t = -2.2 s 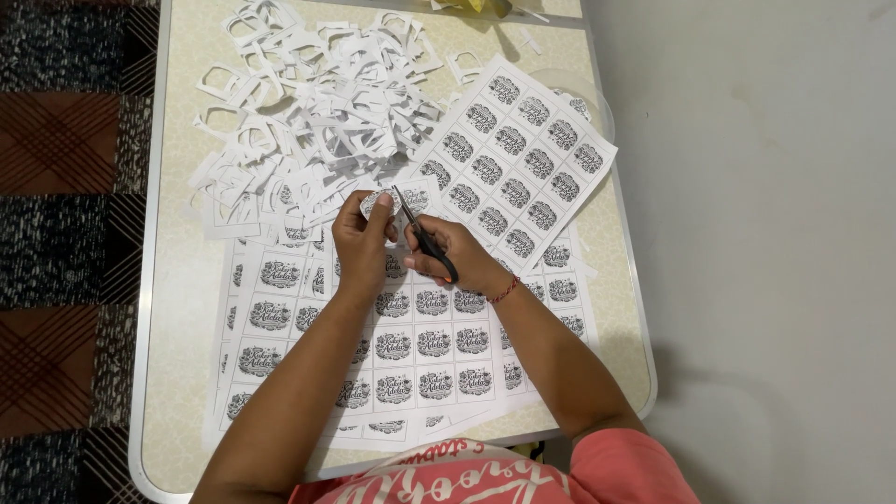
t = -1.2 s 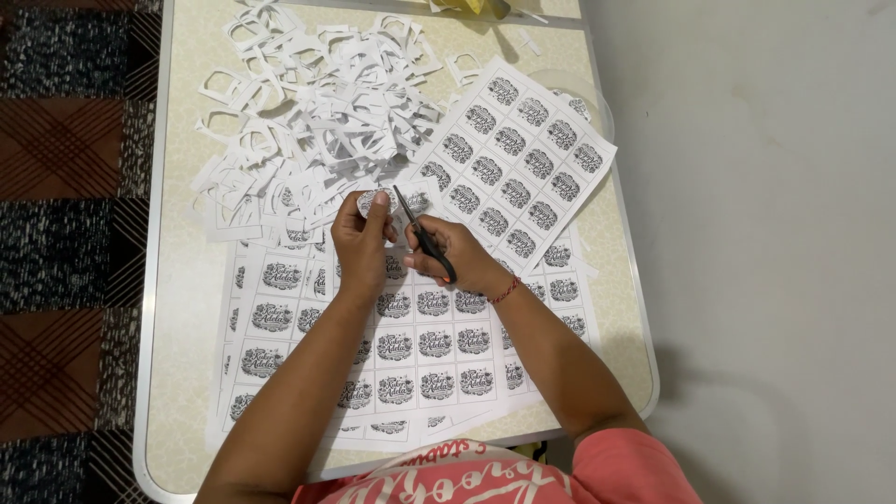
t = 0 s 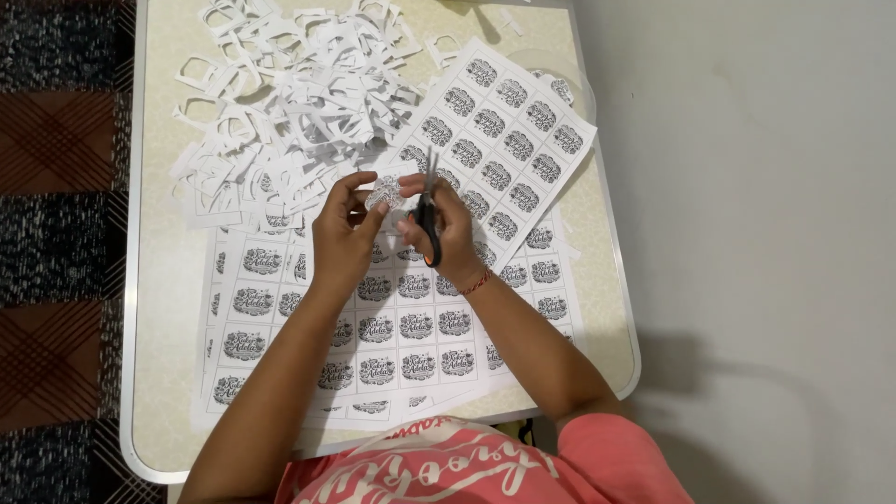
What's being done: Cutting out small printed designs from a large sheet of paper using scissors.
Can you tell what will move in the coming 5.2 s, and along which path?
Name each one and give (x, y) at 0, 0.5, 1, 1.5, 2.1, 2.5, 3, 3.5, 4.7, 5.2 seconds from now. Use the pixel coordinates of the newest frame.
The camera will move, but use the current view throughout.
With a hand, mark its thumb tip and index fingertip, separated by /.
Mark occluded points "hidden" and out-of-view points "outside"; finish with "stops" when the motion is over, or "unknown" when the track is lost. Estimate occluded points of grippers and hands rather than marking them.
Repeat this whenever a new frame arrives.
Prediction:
black-handled scissors: (427, 210) (427, 204) (596, 87) (575, 117) (455, 194) (444, 187) (436, 187) (433, 190) (405, 226) (404, 226)
rounded printed paper cutout: (386, 192) (397, 198) (578, 69) hidden hidden hidden hidden hidden hidden hidden
partly cut sheet of printed designs: (491, 148) (491, 148) (481, 196) (463, 272) (453, 271) stops
small square printed paper label: (388, 182) (388, 182) (388, 182) (388, 182) (367, 229) (387, 199) (391, 193) (388, 199) (363, 187) (363, 187)
left hand: (382, 207)/(372, 179) (392, 211)/(378, 179) (443, 319)/(452, 278) (369, 296)/(369, 268) (361, 255)/(362, 255) (374, 210)/(376, 200) (377, 206)/(375, 191) (389, 209)/(389, 209) (371, 195)/(372, 211) (370, 196)/(373, 210)
right hand: (396, 219)/(404, 195) (397, 218)/(401, 196) (571, 72)/(571, 73) (554, 106)/(555, 113) (426, 209)/(433, 183) (411, 190)/(424, 170) (404, 201)/(414, 178) (403, 204)/(410, 181) (381, 260)/(387, 241) (381, 259)/(389, 240)

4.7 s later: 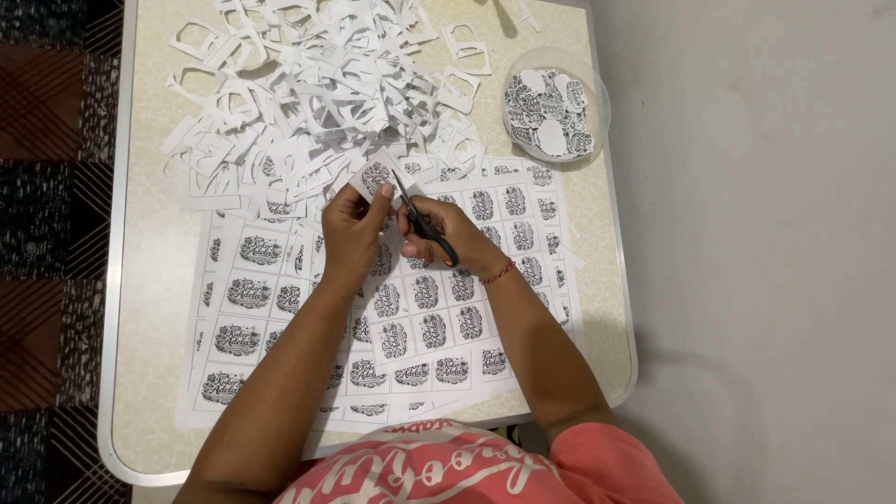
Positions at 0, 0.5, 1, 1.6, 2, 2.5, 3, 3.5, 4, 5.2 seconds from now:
left hand: (387, 188)/(386, 204) (386, 189)/(387, 203) (386, 187)/(386, 204) (392, 191)/(391, 208) (392, 194)/(390, 213) (385, 190)/(388, 211) (379, 184)/(382, 208) stops

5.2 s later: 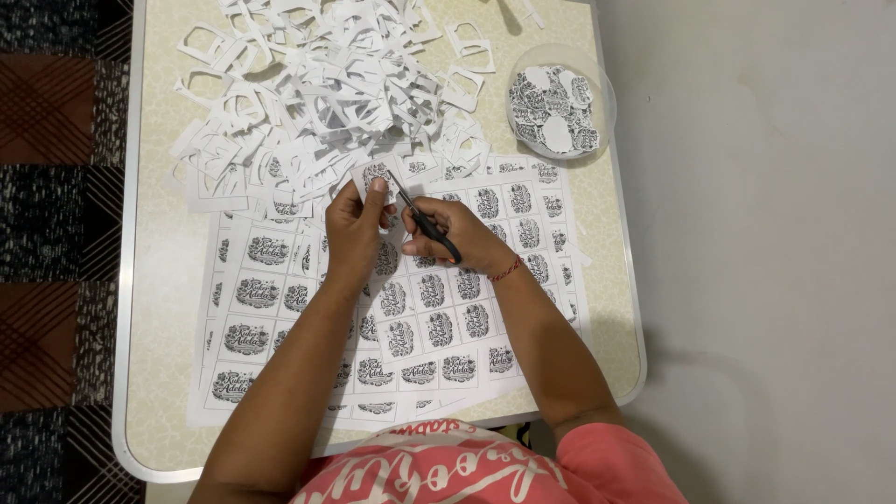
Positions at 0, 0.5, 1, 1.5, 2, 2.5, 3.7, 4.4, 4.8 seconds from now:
small square printed paper label: (377, 178) (377, 178) (378, 177) (380, 180) (385, 190) (386, 190) (390, 190) (379, 187) (382, 190)

